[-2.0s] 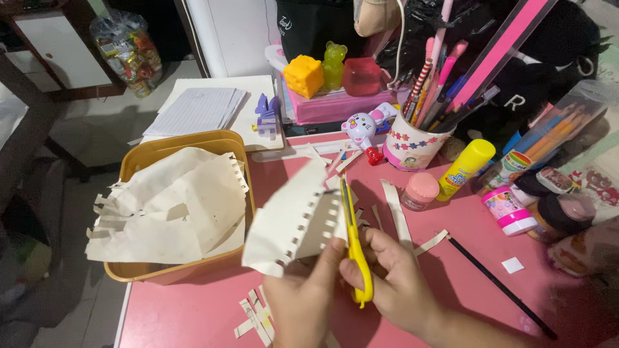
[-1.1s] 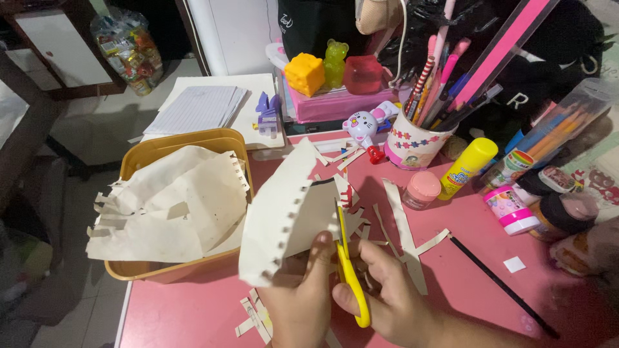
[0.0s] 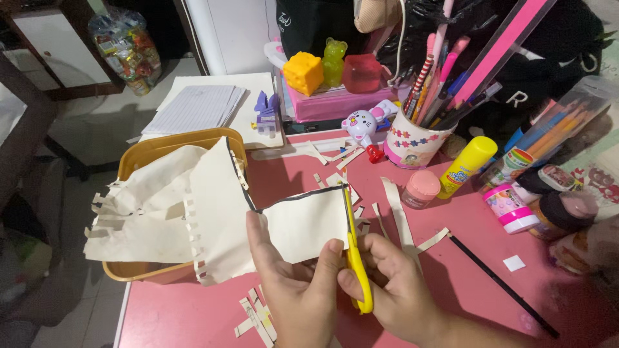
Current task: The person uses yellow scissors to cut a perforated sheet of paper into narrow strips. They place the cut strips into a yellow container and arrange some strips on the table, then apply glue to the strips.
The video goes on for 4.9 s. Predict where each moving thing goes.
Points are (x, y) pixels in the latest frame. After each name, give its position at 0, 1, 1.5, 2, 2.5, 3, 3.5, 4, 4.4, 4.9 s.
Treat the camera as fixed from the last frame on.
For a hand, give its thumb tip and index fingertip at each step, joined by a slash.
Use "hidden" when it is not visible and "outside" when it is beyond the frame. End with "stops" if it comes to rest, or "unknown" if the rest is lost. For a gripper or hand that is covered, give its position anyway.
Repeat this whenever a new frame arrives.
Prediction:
yellow scissors: (355, 257) (345, 273) (344, 266) (351, 260) (358, 245) (351, 259) (341, 273) (345, 266) (345, 260) (357, 250)
perforated sheet of paper: (251, 220) (237, 219) (241, 219) (247, 216) (258, 219) (241, 217) (243, 216) (244, 213) (245, 216) (258, 216)
left hand: (334, 247)/(254, 215) (315, 239)/(244, 209) (321, 242)/(254, 214) (329, 244)/(261, 211) (337, 254)/(274, 212) (323, 237)/(257, 206) (315, 244)/(259, 207) (320, 242)/(262, 208) (320, 244)/(260, 208) (331, 251)/(277, 209)
right hand: (345, 275)/(341, 256) (335, 298)/(324, 260) (333, 289)/(331, 271) (339, 277)/(334, 257) (349, 260)/(338, 243) (343, 281)/(335, 254) (331, 298)/(328, 275) (333, 292)/(330, 266) (335, 281)/(330, 260) (348, 263)/(340, 251)

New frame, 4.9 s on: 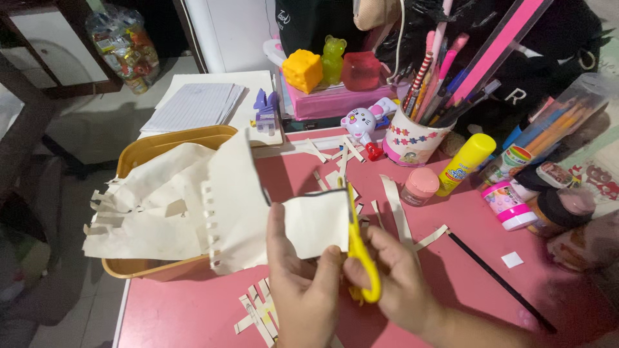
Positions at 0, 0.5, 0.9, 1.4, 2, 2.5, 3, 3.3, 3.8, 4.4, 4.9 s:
yellow scissors: (358, 246) (352, 252) (346, 266) (345, 267) (345, 263) (352, 255) (360, 245) (356, 247) (345, 269) (346, 265) (354, 255)
perforated sheet of paper: (259, 213) (237, 208) (249, 202) (245, 208) (244, 207) (249, 207) (261, 211) (249, 208) (249, 203) (248, 205) (259, 206)
left hand: (332, 248)/(277, 206) (314, 231)/(255, 200) (322, 234)/(269, 199) (325, 243)/(269, 201) (319, 236)/(266, 201) (328, 243)/(278, 203) (338, 250)/(289, 207) (329, 239)/(277, 199) (327, 238)/(280, 201) (326, 238)/(278, 199) (335, 243)/(291, 202)
right hand: (349, 259)/(341, 247) (341, 270)/(343, 250) (333, 292)/(327, 259) (332, 292)/(332, 267) (332, 287)/(336, 264) (343, 275)/(337, 251) (350, 260)/(340, 240) (346, 267)/(341, 244) (333, 296)/(329, 265) (335, 290)/(335, 268) (341, 275)/(335, 248)

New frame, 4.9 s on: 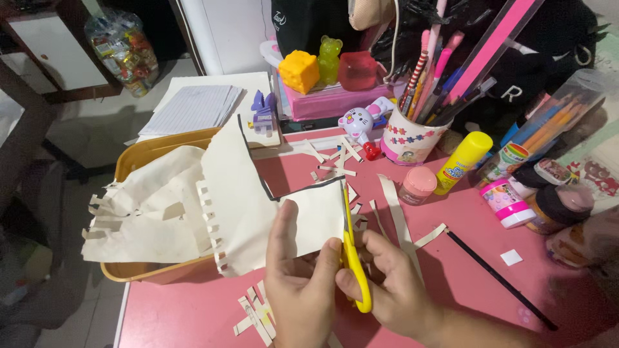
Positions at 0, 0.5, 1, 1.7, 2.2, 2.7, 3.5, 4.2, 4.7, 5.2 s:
yellow scissors: (352, 254) (362, 242) (355, 247) (346, 268) (352, 259) (356, 243) (345, 268) (352, 256) (360, 242) (355, 245)
perforated sheet of paper: (256, 207) (269, 207) (243, 200) (249, 204) (260, 207) (270, 208) (255, 197) (267, 199) (281, 200) (261, 192)
left hand: (332, 242)/(288, 202) (343, 248)/(298, 205) (312, 240)/(274, 201) (323, 241)/(284, 203) (331, 239)/(292, 201) (338, 249)/(303, 210) (321, 236)/(287, 204) (335, 242)/(299, 206) (342, 247)/(308, 208) (319, 233)/(283, 198)
right hand: (340, 274)/(334, 247) (351, 255)/(345, 241) (346, 267)/(345, 255) (335, 294)/(328, 253) (340, 279)/(335, 254) (345, 259)/(337, 239) (330, 293)/(327, 261) (340, 276)/(337, 253) (352, 258)/(342, 237) (345, 266)/(346, 248)

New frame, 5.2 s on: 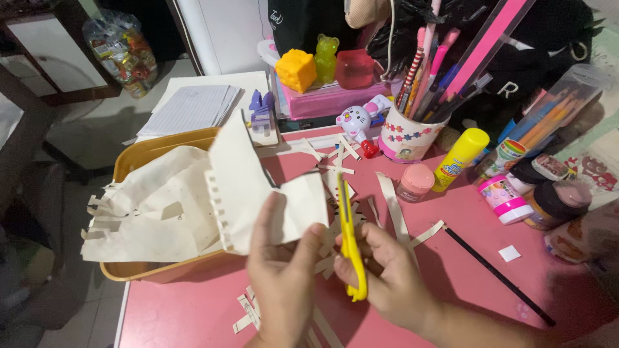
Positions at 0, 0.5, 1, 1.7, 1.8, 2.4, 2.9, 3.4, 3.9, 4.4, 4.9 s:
yellow scissors: (350, 245) (338, 273) (337, 267) (341, 259) (343, 258) (351, 251) (349, 247) (335, 275) (339, 266) (340, 260) (351, 249)
perforated sheet of paper: (256, 193) (254, 191) (253, 193) (253, 193) (256, 193) (272, 193) (261, 192) (246, 188) (258, 190) (260, 187) (282, 191)
left hand: (314, 233)/(279, 199) (312, 233)/(279, 198) (318, 237)/(283, 202) (321, 236)/(285, 205) (324, 238)/(290, 206) (333, 244)/(300, 208) (322, 240)/(291, 207) (304, 233)/(274, 200) (316, 237)/(289, 205) (319, 239)/(293, 205) (331, 244)/(310, 206)
right hand: (341, 265)/(341, 248) (326, 298)/(319, 261) (323, 293)/(324, 265) (329, 284)/(326, 258) (332, 280)/(328, 254) (339, 265)/(336, 249) (340, 266)/(338, 253) (323, 303)/(322, 268) (328, 289)/(322, 259) (331, 286)/(327, 259) (340, 266)/(335, 250)

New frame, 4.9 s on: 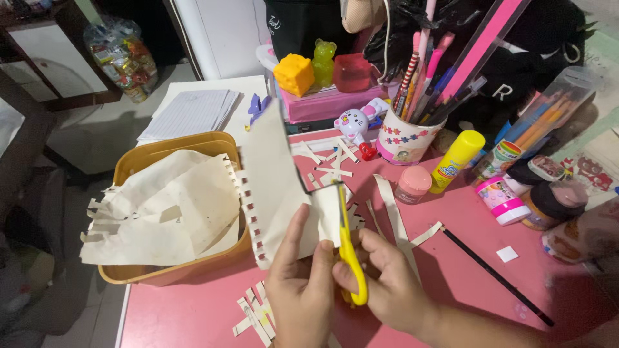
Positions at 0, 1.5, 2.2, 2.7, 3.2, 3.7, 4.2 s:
yellow scissors: (348, 250) (344, 255) (356, 240) (428, 246) (415, 252) (427, 269) (427, 269)
perforated sheet of paper: (279, 193) (277, 194) (301, 198) (137, 171) outside outside outside
left hand: (328, 245)/(307, 208) (327, 241)/(296, 206) (340, 250)/(315, 214) (246, 229)/(212, 186) outside/(136, 325) (188, 338)/(162, 300) outside/(85, 331)
right hand: (337, 267)/(333, 251) (333, 273)/(328, 254) (342, 248)/(336, 239) (427, 260)/(432, 233) (429, 275)/(431, 270) (373, 244)/(329, 226) (346, 243)/(336, 234)

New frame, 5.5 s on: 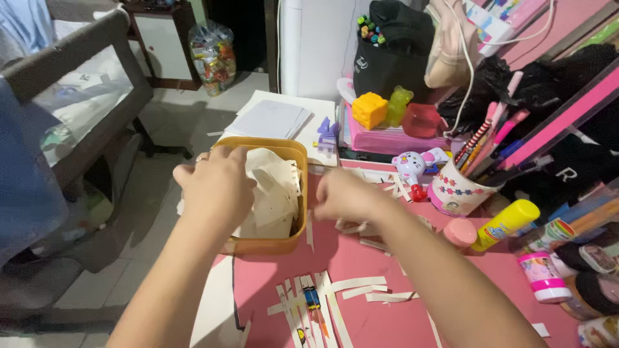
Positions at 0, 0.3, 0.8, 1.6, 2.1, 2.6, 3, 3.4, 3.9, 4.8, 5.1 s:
bunch of paper scraps with red print: (399, 221) (399, 221) (399, 221) (399, 221) (399, 221) (399, 221) (399, 221) (399, 221) (399, 221) (384, 189) (305, 160)
short paper strip: (309, 230) (322, 225) hidden hidden hidden hidden hidden hidden hidden hidden hidden
left hand: (251, 185)/(242, 159) (265, 222)/(263, 183) (256, 227)/(253, 190) (318, 264)/(338, 234) (247, 227)/(250, 204) (324, 241)/(338, 223) (354, 261)/(363, 245) (339, 252)/(351, 230) (331, 241)/(341, 224) (296, 214)/(310, 188) (227, 183)/(229, 168)
right hand: (319, 216)/(324, 206) (327, 236)/(326, 229) (288, 176)/(297, 142) (372, 241)/(364, 233) (280, 178)/(280, 166) (394, 232)/(390, 191) (388, 258)/(391, 209) (384, 228)/(371, 185) (392, 224)/(376, 190) (369, 167)/(361, 164) (290, 138)/(294, 133)

